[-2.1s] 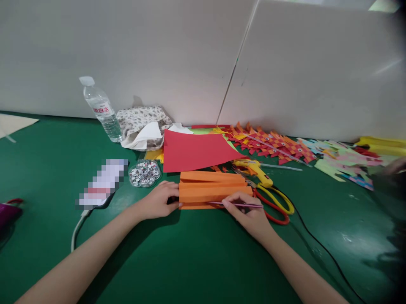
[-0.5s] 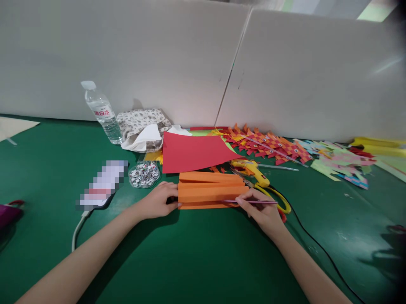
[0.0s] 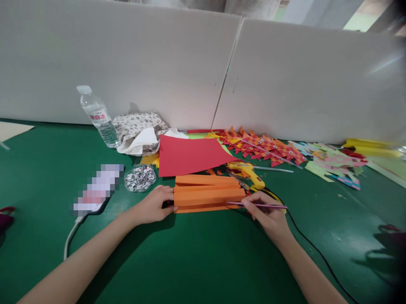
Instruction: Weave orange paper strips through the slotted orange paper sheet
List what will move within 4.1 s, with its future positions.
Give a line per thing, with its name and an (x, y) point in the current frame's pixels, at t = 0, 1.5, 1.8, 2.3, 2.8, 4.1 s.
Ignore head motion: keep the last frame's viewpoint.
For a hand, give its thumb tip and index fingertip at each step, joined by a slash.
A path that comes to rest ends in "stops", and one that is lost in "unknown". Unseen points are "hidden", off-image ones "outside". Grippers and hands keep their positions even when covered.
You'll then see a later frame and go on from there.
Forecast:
purple craft knife: (259, 205) (251, 210) (219, 214) (205, 207) (209, 207) (215, 209)
right hand: (243, 200)/(245, 206) (234, 205)/(238, 213) (205, 208)/(207, 214) (194, 204)/(196, 210) (197, 204)/(200, 211) (203, 205)/(205, 212)

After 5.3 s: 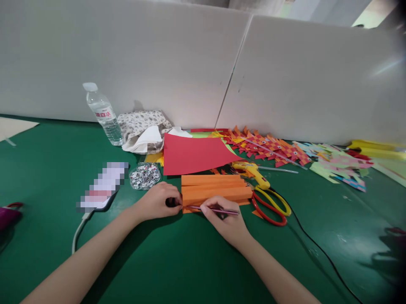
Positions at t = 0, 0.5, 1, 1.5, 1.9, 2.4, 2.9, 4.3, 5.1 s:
purple craft knife: (215, 210) (212, 204) (223, 202) (212, 205) (221, 203) (214, 204) stops
orange paper strip: (216, 207) (216, 207) (214, 207) (215, 206) (214, 207) (215, 207) (216, 207) (216, 206) (221, 222)
left hand: (181, 206)/(179, 207) (180, 206)/(178, 207) (180, 206)/(178, 207) (180, 206)/(178, 207) (180, 206)/(178, 207) (181, 206)/(178, 208) (180, 204)/(179, 207) (180, 214)/(180, 215) (179, 213)/(174, 218)
right hand: (203, 207)/(205, 212) (201, 202)/(204, 208) (212, 199)/(216, 206) (200, 203)/(203, 209) (208, 199)/(212, 207) (204, 203)/(207, 210) (202, 203)/(205, 210) (201, 204)/(204, 210) (204, 203)/(207, 211)

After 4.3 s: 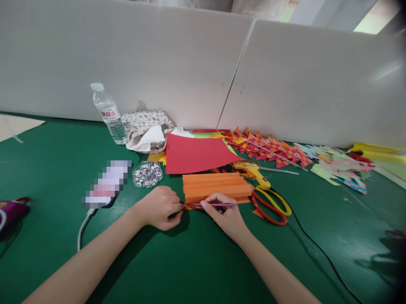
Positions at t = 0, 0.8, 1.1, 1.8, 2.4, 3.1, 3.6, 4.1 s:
purple craft knife: (214, 204) (217, 205) (228, 203) (230, 204) (228, 205) (215, 204) stops
orange paper strip: (217, 204) (222, 220) (217, 214) (218, 211) (216, 205) stops
left hand: (182, 212)/(182, 212) (181, 211)/(176, 215) (180, 204)/(176, 206) (182, 200)/(177, 204) (182, 199)/(177, 202) (179, 209)/(176, 210) (178, 216)/(185, 212) (177, 217)/(185, 213)
right hand: (202, 202)/(205, 208) (206, 201)/(209, 209) (217, 198)/(222, 208) (220, 198)/(224, 208) (218, 199)/(222, 210) (203, 200)/(206, 206) stops

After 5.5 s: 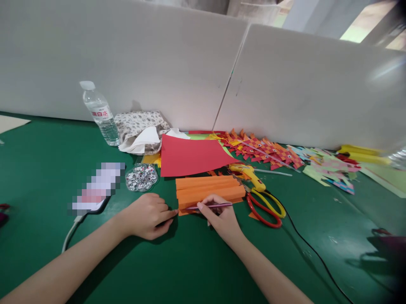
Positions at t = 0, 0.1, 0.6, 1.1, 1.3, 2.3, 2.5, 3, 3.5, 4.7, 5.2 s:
orange paper strip: (211, 207) (211, 207) (212, 208) (213, 208) (213, 207) (213, 208) (214, 208) (213, 208) (213, 207) (212, 207) (218, 212)

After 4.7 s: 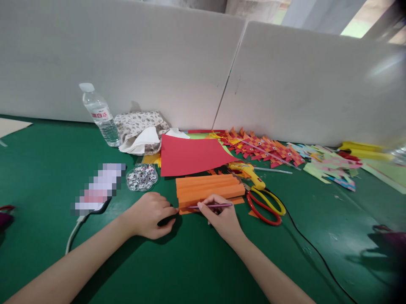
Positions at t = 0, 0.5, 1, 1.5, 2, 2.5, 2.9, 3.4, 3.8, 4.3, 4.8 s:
pleated orange paper sheet: (209, 189) (209, 189) (214, 191) (218, 189) (217, 192) (217, 193) (217, 191) (214, 187) (203, 171) (226, 189) (196, 202)
purple craft knife: (210, 206) (210, 206) (215, 208) (223, 219) (208, 211) (198, 211) (199, 212) (193, 219) (229, 202) (269, 204) (221, 207)
orange paper strip: (211, 206) (217, 210) (217, 210) (217, 210) (222, 207) (223, 216) (223, 218) (216, 214) (205, 194) (200, 189) (197, 185)
left hand: (173, 220)/(176, 217) (173, 211)/(172, 211) (179, 204)/(175, 208) (190, 198)/(184, 209) (194, 206)/(186, 205) (192, 209)/(184, 200) (191, 204)/(181, 195) (184, 198)/(178, 187) (179, 190)/(172, 181) (191, 221)/(199, 215) (181, 194)/(187, 191)
right hand: (199, 203)/(204, 210) (199, 204)/(203, 210) (202, 203)/(206, 210) (209, 223)/(199, 212) (200, 218)/(194, 227) (195, 221)/(191, 230) (197, 223)/(194, 233) (193, 233)/(189, 239) (210, 200)/(218, 204) (236, 192)/(256, 206) (219, 210)/(211, 220)

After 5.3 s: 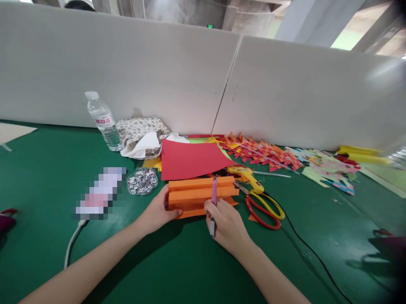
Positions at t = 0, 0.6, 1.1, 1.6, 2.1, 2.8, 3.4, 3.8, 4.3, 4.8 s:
pleated orange paper sheet: (202, 196) (201, 201) (199, 200) (200, 204) (197, 208) (200, 199) (203, 204) stops
purple craft knife: (214, 205) (231, 210) (224, 195) (228, 193) (224, 194) (227, 203) (235, 214) (238, 218) (244, 210) (263, 221)
left hand: (185, 211)/(182, 186) (184, 213)/(177, 177) (182, 213)/(174, 175) (181, 213)/(182, 192) (183, 212)/(185, 186) (182, 202)/(184, 196) (178, 201)/(189, 199) (182, 213)/(191, 205) (178, 211)/(192, 210) (180, 212)/(189, 213)
right hand: (211, 212)/(205, 214) (224, 209)/(219, 198) (215, 197)/(215, 193) (218, 195)/(221, 191) (213, 199)/(215, 192) (217, 203)/(219, 203) (229, 214)/(230, 218) (232, 217)/(229, 216) (237, 209)/(237, 208) (248, 211)/(241, 205)

